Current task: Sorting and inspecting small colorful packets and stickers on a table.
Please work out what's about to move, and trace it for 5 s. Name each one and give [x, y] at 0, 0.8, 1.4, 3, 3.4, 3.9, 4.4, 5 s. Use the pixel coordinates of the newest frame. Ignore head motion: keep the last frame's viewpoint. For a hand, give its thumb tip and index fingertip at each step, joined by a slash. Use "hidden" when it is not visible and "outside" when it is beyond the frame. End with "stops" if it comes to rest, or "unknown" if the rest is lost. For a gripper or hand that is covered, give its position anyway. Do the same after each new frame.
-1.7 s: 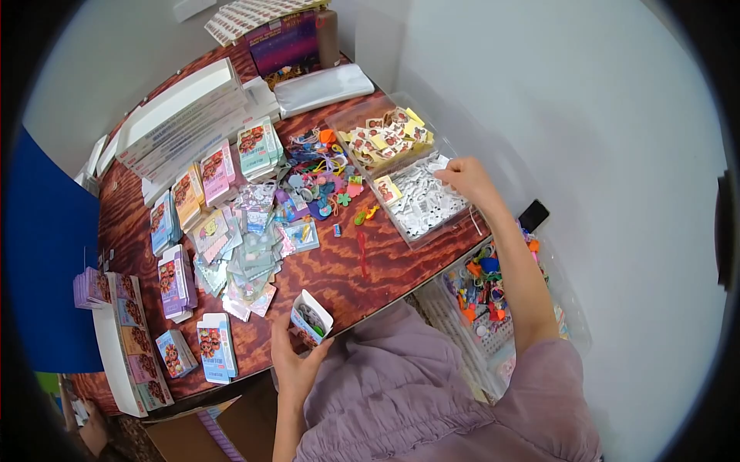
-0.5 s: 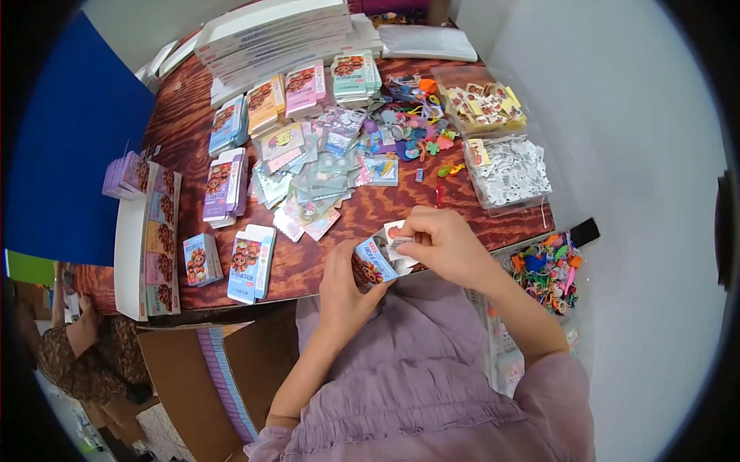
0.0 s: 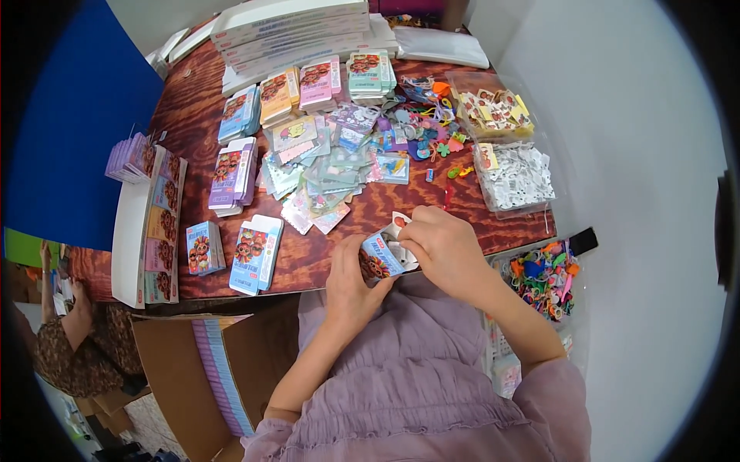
blue cartoon carton: [385, 253] [364, 249] [384, 263] [206, 249] [191, 245] stops
blue cartoon carton: [256, 254] [256, 254] [256, 254] [255, 251] [256, 253] [333, 285] [348, 286] [356, 295]
left hand: [391, 276]/[362, 237] [377, 270]/[344, 234] [385, 279]/[358, 231] [231, 259]/[189, 234] [242, 262]/[210, 233] [353, 304]/[350, 283] [339, 288]/[344, 270] [346, 299]/[331, 264]
right hand: [405, 246]/[405, 239] [387, 257]/[378, 239] [406, 245]/[403, 237] [273, 254]/[270, 232] [270, 253]/[266, 234] [346, 276]/[353, 267] [364, 268]/[360, 256] [371, 278]/[369, 262]

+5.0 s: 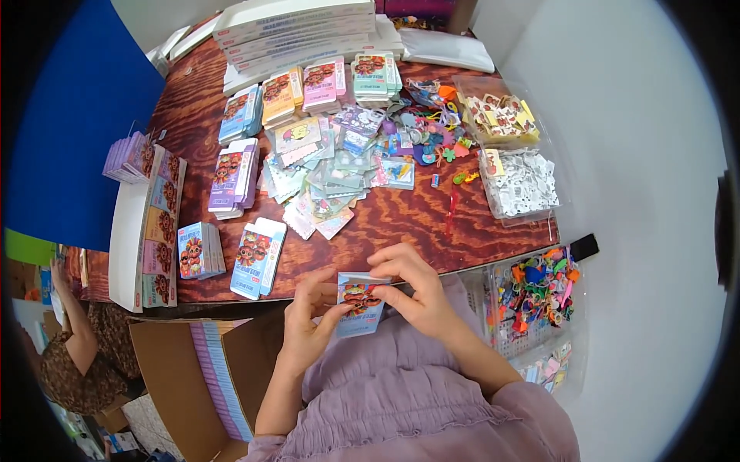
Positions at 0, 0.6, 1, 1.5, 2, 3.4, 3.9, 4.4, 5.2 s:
blue cartoon carton: [360, 304] [363, 307] [363, 308] [335, 277] [312, 279] [330, 253] [327, 261] [333, 255] [340, 255]
yellow cartoon sticker packet: [297, 134] [297, 134] [297, 134] [297, 134] [291, 139] [334, 247] hidden hidden hidden
left hand: [349, 307]/[334, 271] [356, 307]/[337, 261] [357, 306]/[351, 266] [347, 301]/[315, 246] [341, 308]/[302, 262] [343, 280]/[313, 242] [341, 285]/[310, 248] [344, 279]/[315, 242] [347, 277]/[323, 234]
right hand: [375, 287]/[373, 270] [384, 288]/[376, 281] [382, 289]/[372, 275] [370, 250]/[361, 248] [304, 143]/[309, 119] [364, 260]/[350, 233] [406, 145]/[413, 146] [391, 154]/[407, 143] [363, 256]/[352, 228]

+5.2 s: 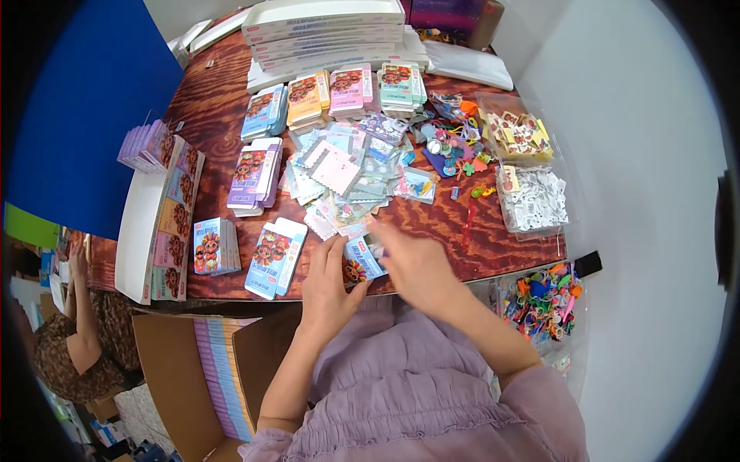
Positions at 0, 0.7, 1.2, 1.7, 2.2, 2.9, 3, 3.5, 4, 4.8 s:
blue cartoon carton: [362, 260] [355, 262] [365, 260] [375, 265] [372, 268] [378, 268] [382, 268] [370, 270] [364, 270] [352, 267]
small clear packet with yellow and blue print: [417, 185] [414, 184] [375, 249] [392, 262] hidden hidden hidden hidden hidden hidden
small sticker and white paper slip: hidden hidden hidden hidden hidden [510, 181] [497, 178] [545, 178] [544, 173] [525, 177]
left hand: [364, 282]/[344, 238] [360, 287]/[336, 249] [365, 282]/[343, 242] [373, 289]/[354, 247] [371, 291]/[354, 251] [382, 293]/[363, 248] [386, 292]/[367, 248] [377, 297]/[357, 251] [369, 299]/[350, 254] [362, 295]/[336, 251]
right hand: [382, 262]/[373, 233] [427, 194]/[431, 187] [387, 254]/[390, 247] [397, 264]/[398, 254] [416, 271]/[415, 264] [506, 184]/[511, 187] [499, 182]/[507, 187] [544, 178]/[539, 164] [546, 173]/[542, 174] [526, 179]/[527, 179]

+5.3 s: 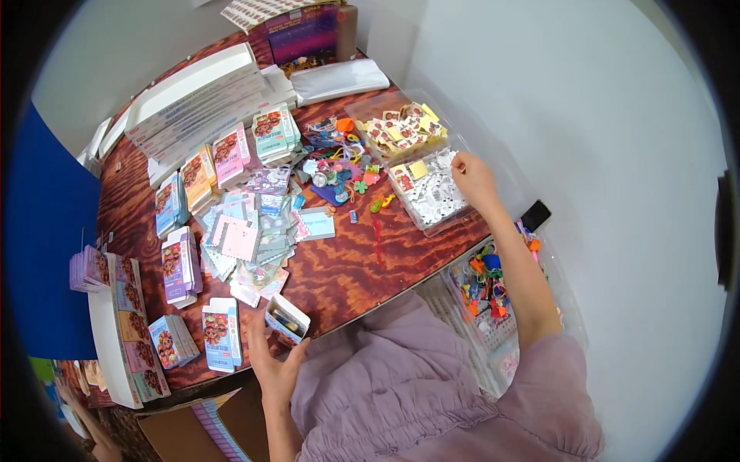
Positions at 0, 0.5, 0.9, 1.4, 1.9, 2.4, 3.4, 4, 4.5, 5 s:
blue cartoon carton: [286, 321] [288, 320] [292, 318] [321, 308] [312, 315] [313, 314] [296, 316] [304, 317] [322, 322] [328, 339]
small sticker and white paper slip: [456, 165] [454, 165] [453, 165] [441, 180] [325, 294] hidden hidden hidden hidden hidden
left hand: [303, 345]/[264, 310] [307, 342]/[267, 312] [309, 341]/[270, 310] [333, 330]/[298, 296] [329, 331]/[290, 302] [331, 329]/[290, 299] [325, 324]/[280, 302] [341, 326]/[290, 303] [335, 332]/[302, 300] [332, 340]/[308, 316]
right hand: [455, 169]/[454, 170] [442, 171]/[436, 170] [452, 164]/[453, 165] [436, 183]/[438, 185] [329, 301]/[332, 300] [327, 310]/[314, 297] [322, 325]/[316, 310] [331, 319]/[323, 305] [344, 295]/[339, 285] [347, 315]/[339, 311]

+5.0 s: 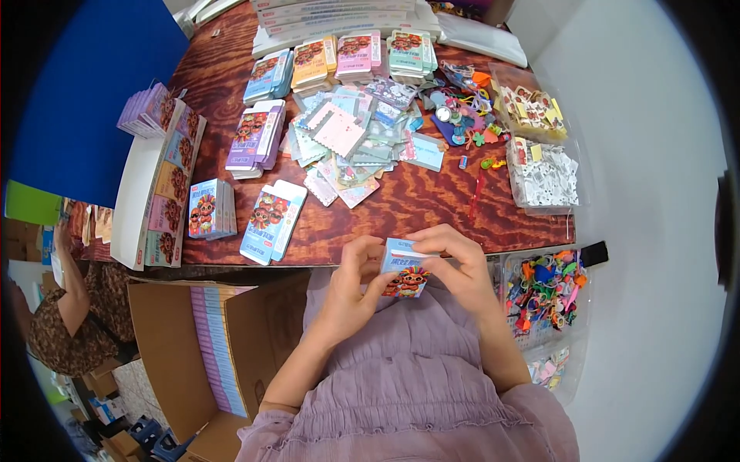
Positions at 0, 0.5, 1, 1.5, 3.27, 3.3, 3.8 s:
blue cartoon carton: [405, 269] [407, 278] [415, 283] [416, 290] [192, 205] stops
blue cartoon carton: [273, 222] [273, 222] [273, 222] [273, 222] [330, 267] [335, 269] [376, 265]
left hand: [391, 274]/[379, 239] [393, 283]/[384, 237] [401, 286]/[413, 246] [403, 291]/[410, 244] [353, 305]/[361, 259] [360, 309]/[367, 263] [357, 267]/[374, 247]
right hand: [425, 254]/[418, 247] [429, 262]/[421, 250] [428, 267]/[424, 257] [430, 268]/[426, 259] [348, 270]/[348, 262] [354, 271]/[355, 263] [394, 247]/[386, 235]

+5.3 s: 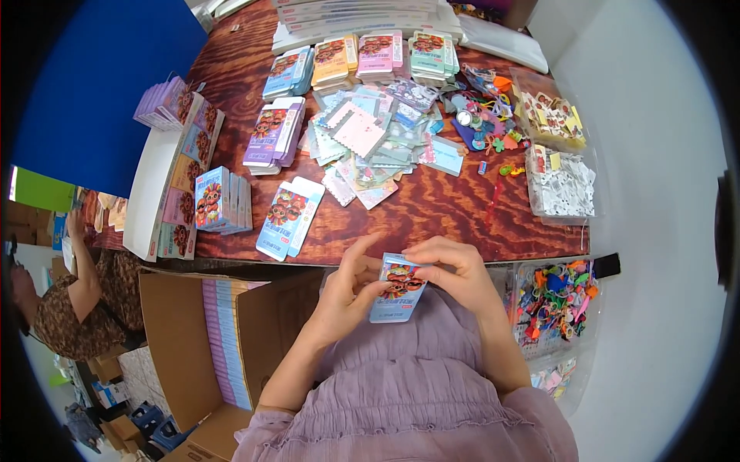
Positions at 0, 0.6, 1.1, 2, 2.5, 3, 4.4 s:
blue cartoon carton: [398, 288] [329, 239] [311, 235] [376, 246] [384, 253] [372, 236] [403, 243]
green cartoon sticker packet: [371, 174] [371, 174] [376, 168] [413, 241] [392, 239] [372, 237] hidden
dark blue plastic toy: [466, 135] [466, 135] [466, 135] [466, 135] [466, 135] [464, 128] [424, 225]
left hand: [386, 285]/[378, 239] [359, 265]/[324, 210] [336, 262]/[305, 223] [370, 271]/[360, 222] [390, 278]/[376, 223] [384, 265]/[359, 217] [402, 271]/[383, 225]
right hand: [417, 273]/[409, 259] [362, 217]/[358, 212] [386, 137]/[393, 142] [421, 219]/[427, 216] [406, 239]/[402, 192] [459, 136]/[463, 135] [427, 238]/[426, 229]

